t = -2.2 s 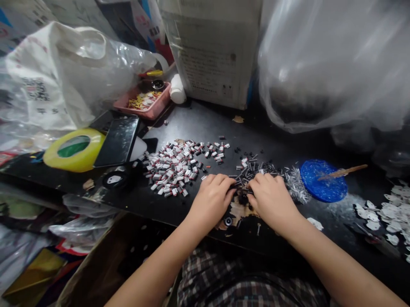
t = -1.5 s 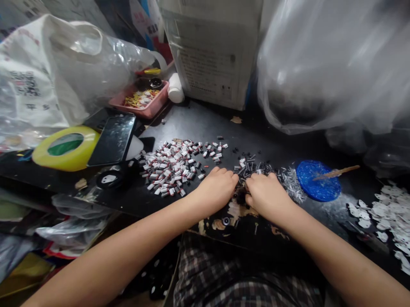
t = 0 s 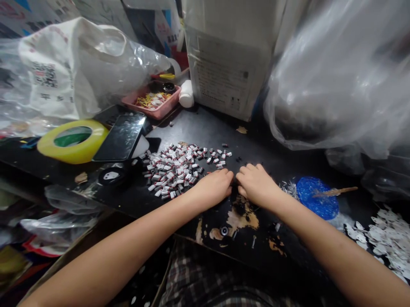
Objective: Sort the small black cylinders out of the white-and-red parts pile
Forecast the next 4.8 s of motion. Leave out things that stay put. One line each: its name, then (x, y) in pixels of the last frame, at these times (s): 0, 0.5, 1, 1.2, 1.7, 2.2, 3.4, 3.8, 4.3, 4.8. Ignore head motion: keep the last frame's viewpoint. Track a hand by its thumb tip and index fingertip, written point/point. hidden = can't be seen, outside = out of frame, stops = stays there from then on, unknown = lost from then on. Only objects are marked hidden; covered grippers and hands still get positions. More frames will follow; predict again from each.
left hand: (230, 186)/(230, 184) (229, 186)/(232, 185) (216, 177)/(222, 181) (226, 185)/(224, 187) (224, 190)/(224, 191) (304, 113)/(301, 121) (240, 175)/(240, 168) (230, 169)/(231, 170) (241, 176)/(239, 176) (237, 175)/(239, 177)
right hand: (240, 185)/(240, 184) (243, 193)/(246, 193) (244, 187)/(247, 189) (250, 189)/(253, 191) (246, 193)/(246, 193) (302, 126)/(300, 128) (259, 180)/(260, 179) (259, 166)/(260, 167) (254, 170)/(255, 170) (277, 144)/(278, 143)

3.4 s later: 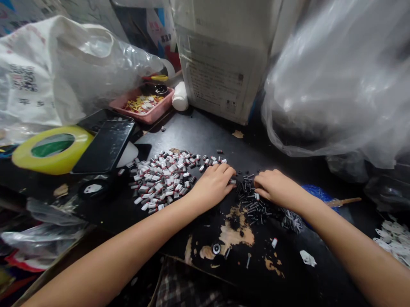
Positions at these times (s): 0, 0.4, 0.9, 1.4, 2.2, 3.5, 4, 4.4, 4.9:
left hand: (235, 184)/(235, 177) (225, 177)/(226, 178) (236, 186)/(234, 186) (232, 185)/(235, 187) (227, 187)/(231, 185) (302, 122)/(302, 120) (241, 194)/(245, 195) (258, 201)/(258, 196) (231, 194)/(228, 193)
right hand: (256, 190)/(258, 189) (256, 174)/(257, 175) (250, 179)/(252, 179) (275, 151)/(277, 150) (248, 182)/(250, 185) (300, 140)/(298, 136) (271, 196)/(267, 196) (274, 196)/(266, 193) (273, 195)/(266, 193)

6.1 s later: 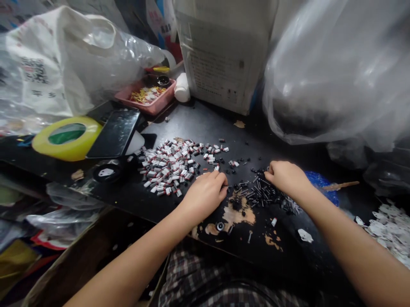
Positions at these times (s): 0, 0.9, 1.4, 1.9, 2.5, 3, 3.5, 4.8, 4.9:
left hand: (225, 185)/(224, 187) (232, 179)/(232, 178) (231, 182)/(232, 183) (225, 168)/(224, 174) (241, 180)/(244, 182) (238, 181)/(240, 183) (304, 130)/(313, 111) (253, 184)/(252, 181) (251, 184)/(251, 181)
right hand: (268, 172)/(272, 175) (262, 178)/(263, 179) (257, 178)/(256, 178) (253, 178)/(254, 176) (260, 172)/(262, 173) (290, 160)/(281, 157) (293, 209)/(284, 205) (266, 192)/(268, 191) (267, 193)/(267, 192)

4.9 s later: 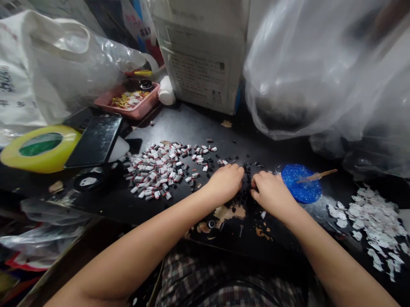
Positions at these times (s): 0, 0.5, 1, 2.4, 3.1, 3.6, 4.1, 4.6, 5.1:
bunch of small black cylinders: hidden hidden (231, 228) (216, 215) (222, 209) (219, 205) (217, 215) (217, 218) (207, 216)
left hand: (240, 181)/(240, 178) (237, 178)/(242, 171) (234, 214)/(242, 210) (212, 206)/(219, 198) (221, 199)/(225, 191) (214, 195)/(222, 189) (213, 205)/(221, 197) (214, 208)/(222, 200) (202, 204)/(212, 196)
right hand: (255, 188)/(255, 187) (253, 190)/(249, 184) (255, 190)/(249, 188) (233, 189)/(230, 183) (236, 186)/(231, 181) (225, 187)/(221, 186) (228, 182)/(228, 183) (218, 178)/(219, 179) (212, 177)/(215, 181)

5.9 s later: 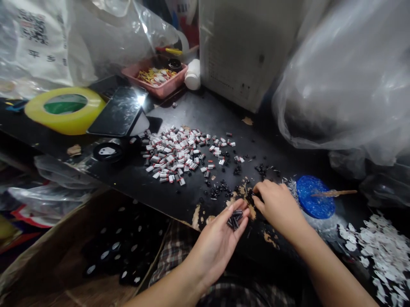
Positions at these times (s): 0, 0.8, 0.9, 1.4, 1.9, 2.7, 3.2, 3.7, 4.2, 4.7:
bunch of small black cylinders: (235, 220) (238, 220) (239, 220) (238, 220) (234, 221) (238, 230) (244, 238) (243, 236) (241, 223) (243, 226)
left hand: (234, 206)/(243, 201) (237, 206)/(247, 202) (237, 206)/(247, 202) (237, 206)/(246, 201) (233, 204)/(242, 199) (235, 215)/(245, 211) (242, 220)/(253, 219) (242, 219)/(253, 217) (237, 206)/(249, 203) (241, 211)/(251, 208)
right hand: (257, 195)/(255, 194) (264, 192)/(266, 194) (264, 191)/(266, 193) (260, 194)/(261, 196) (247, 188)/(249, 192) (255, 206)/(255, 209) (262, 211)/(260, 204) (256, 196)/(256, 197) (258, 204)/(258, 206) (269, 201)/(270, 204)

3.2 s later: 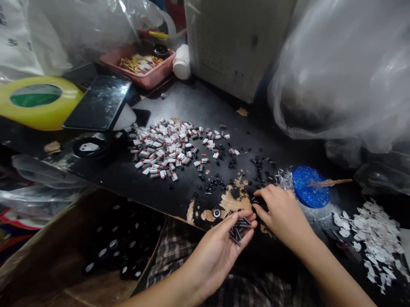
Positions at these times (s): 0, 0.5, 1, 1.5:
bunch of small black cylinders: (240, 230) (239, 229) (236, 216) (238, 219)
left hand: (238, 213)/(249, 211) (238, 212)/(249, 209) (233, 200)/(244, 195) (236, 204)/(247, 201)
right hand: (258, 203)/(256, 196) (252, 188)/(252, 190) (254, 197)/(254, 198) (265, 193)/(266, 196)

